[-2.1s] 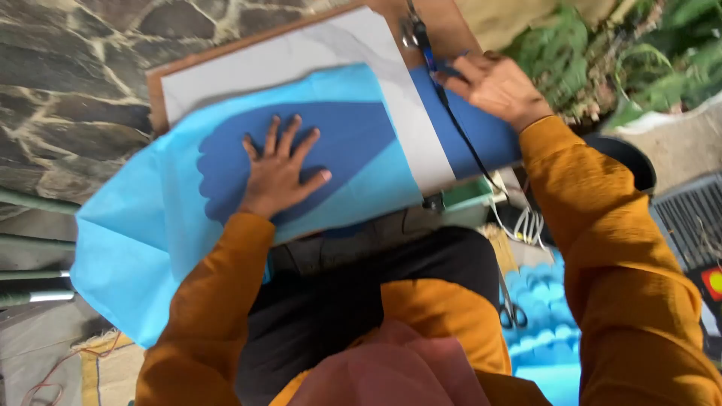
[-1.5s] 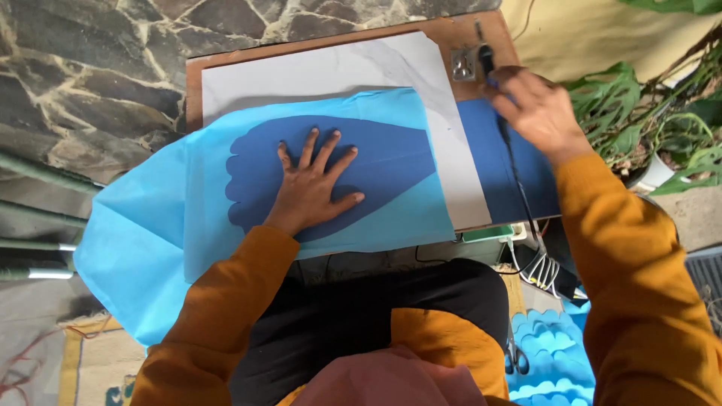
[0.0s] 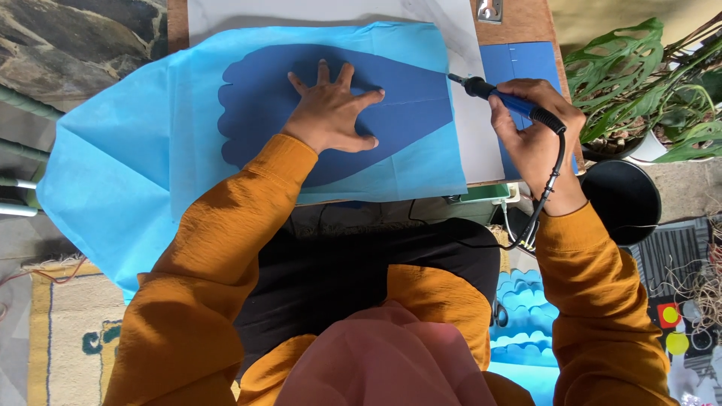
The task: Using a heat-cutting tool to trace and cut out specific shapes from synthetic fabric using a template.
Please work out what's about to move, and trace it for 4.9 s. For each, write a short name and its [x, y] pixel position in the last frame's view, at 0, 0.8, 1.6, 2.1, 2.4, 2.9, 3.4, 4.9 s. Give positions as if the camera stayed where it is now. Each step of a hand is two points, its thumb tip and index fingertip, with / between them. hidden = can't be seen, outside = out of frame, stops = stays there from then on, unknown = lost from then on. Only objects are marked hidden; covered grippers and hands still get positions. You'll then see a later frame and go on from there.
blue and black heat-cutting iron: [503, 98] [499, 106] [502, 129] [506, 139] [506, 133] [503, 111] [495, 88] [499, 66]
left hand: [375, 145]/[382, 97] [381, 138]/[428, 95] [384, 139]/[427, 91] [381, 135]/[427, 94] [379, 137]/[428, 93] [380, 137]/[430, 93] [381, 135]/[428, 93] [392, 143]/[404, 101]
right hand: [494, 98]/[502, 89] [489, 104]/[497, 94] [491, 126]/[497, 120] [497, 136]/[502, 133] [498, 130]/[500, 125] [492, 106]/[496, 102] [484, 85]/[489, 82] [490, 62]/[497, 60]

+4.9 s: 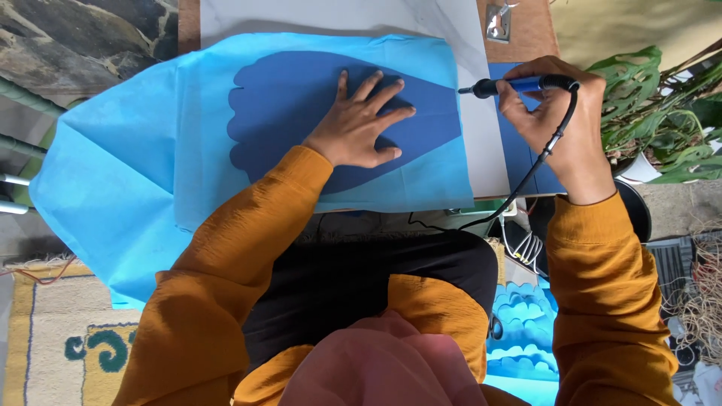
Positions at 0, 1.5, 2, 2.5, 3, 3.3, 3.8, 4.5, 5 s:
blue and black heat-cutting iron: [513, 85] [505, 51] [482, 40] [486, 41] [469, 32] [458, 26] [459, 29] [424, 17] [403, 10]
left hand: [399, 154]/[413, 112] [400, 154]/[401, 100] [400, 155]/[402, 100] [401, 154]/[403, 100] [401, 155]/[403, 99] [401, 155]/[403, 99] [399, 157]/[391, 90] [386, 130]/[389, 89] [385, 132]/[370, 85]
right hand: [503, 80]/[511, 78] [496, 47]/[502, 55] [469, 38]/[478, 37] [473, 37]/[487, 39] [459, 29]/[472, 30] [444, 22]/[463, 28] [448, 25]/[463, 35] [411, 13]/[423, 13] [391, 6]/[401, 7]

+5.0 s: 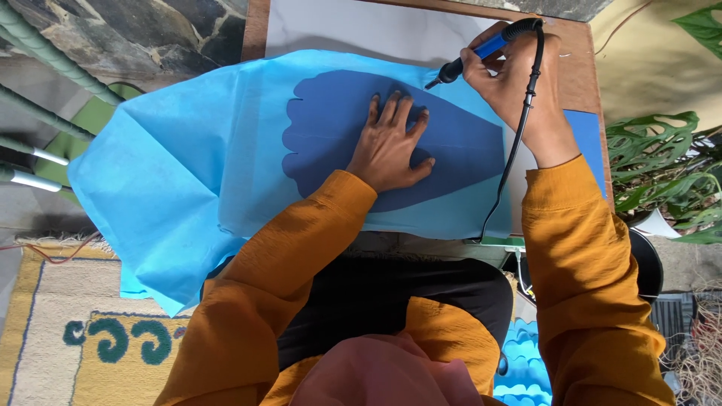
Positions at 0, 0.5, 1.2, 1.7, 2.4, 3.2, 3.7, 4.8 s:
blue and black heat-cutting iron: [478, 53] [460, 46] [436, 36] [415, 32] [385, 28] [362, 27] [347, 26] [334, 32]
left hand: [431, 160]/[424, 114] [432, 161]/[422, 113] [426, 165]/[412, 113] [426, 166]/[411, 113] [426, 164]/[411, 112] [420, 166]/[411, 112] [420, 167]/[411, 114] [397, 159]/[391, 114]
right hand: [468, 47]/[477, 50] [449, 39]/[460, 44] [422, 34]/[432, 35] [401, 27]/[412, 31] [371, 22]/[383, 29] [347, 21]/[359, 28] [332, 23]/[343, 27] [319, 29]/[331, 35]

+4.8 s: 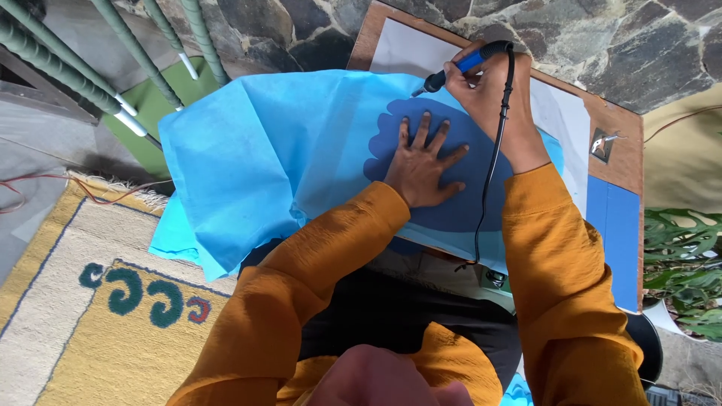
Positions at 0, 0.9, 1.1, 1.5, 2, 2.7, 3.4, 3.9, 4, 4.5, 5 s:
blue and black heat-cutting iron: [460, 67] [452, 65] [457, 66] [446, 64] [437, 69] [445, 79] [432, 76] [437, 76] [434, 76] [423, 80] [423, 88]
right hand: [448, 61]/[456, 68] [438, 59]/[451, 78] [444, 60]/[456, 79] [433, 57]/[453, 84] [423, 63]/[440, 86] [433, 75]/[441, 86] [423, 70]/[431, 81] [426, 70]/[433, 86] [423, 70]/[429, 83] [414, 75]/[424, 86] [409, 84]/[418, 93]

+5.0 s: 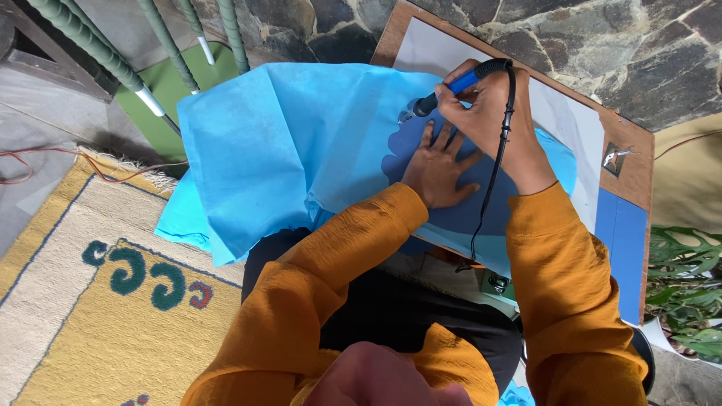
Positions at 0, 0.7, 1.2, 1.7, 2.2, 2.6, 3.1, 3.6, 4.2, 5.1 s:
blue and black heat-cutting iron: [453, 88] [452, 86] [451, 90] [446, 95] [441, 103] [446, 108] [451, 112] [437, 104] [442, 111] [430, 122]
left hand: [479, 186]/[484, 148] [479, 186]/[485, 147] [479, 186]/[484, 148] [479, 185]/[484, 148] [479, 185]/[480, 151] [480, 185]/[481, 149] [479, 184]/[477, 148] [480, 185]/[479, 147] [478, 184]/[474, 150] [480, 179]/[459, 167]
right hand: [440, 83]/[448, 92] [441, 81]/[447, 92] [440, 86]/[447, 97] [432, 92]/[442, 106] [426, 99]/[435, 113] [431, 107]/[449, 130] [434, 112]/[446, 113] [420, 102]/[435, 117] [428, 110]/[444, 127] [424, 122]/[434, 136]

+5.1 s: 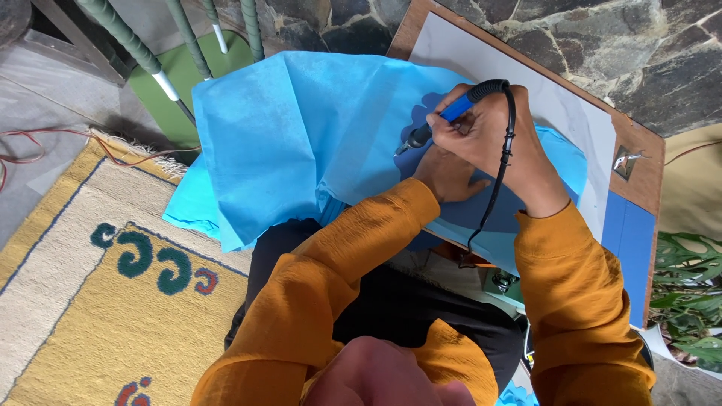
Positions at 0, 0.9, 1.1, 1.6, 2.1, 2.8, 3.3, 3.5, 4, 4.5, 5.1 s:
blue and black heat-cutting iron: [447, 116] [458, 104] [464, 106] [461, 103] [447, 113] [563, 226] [636, 298] [558, 289] [451, 203] [442, 196] [445, 203]
left hand: [490, 177]/[469, 165] [488, 182]/[489, 147] [488, 182]/[490, 144] [489, 183]/[489, 145] [490, 181]/[480, 154] [472, 182]/[478, 148] [435, 163]/[464, 150] [440, 168]/[470, 147] [440, 172]/[457, 143] stops
right hand: [441, 116]/[450, 130] [444, 102]/[452, 110] [451, 102]/[460, 109] [448, 101]/[456, 112] [433, 113]/[457, 131] unknown

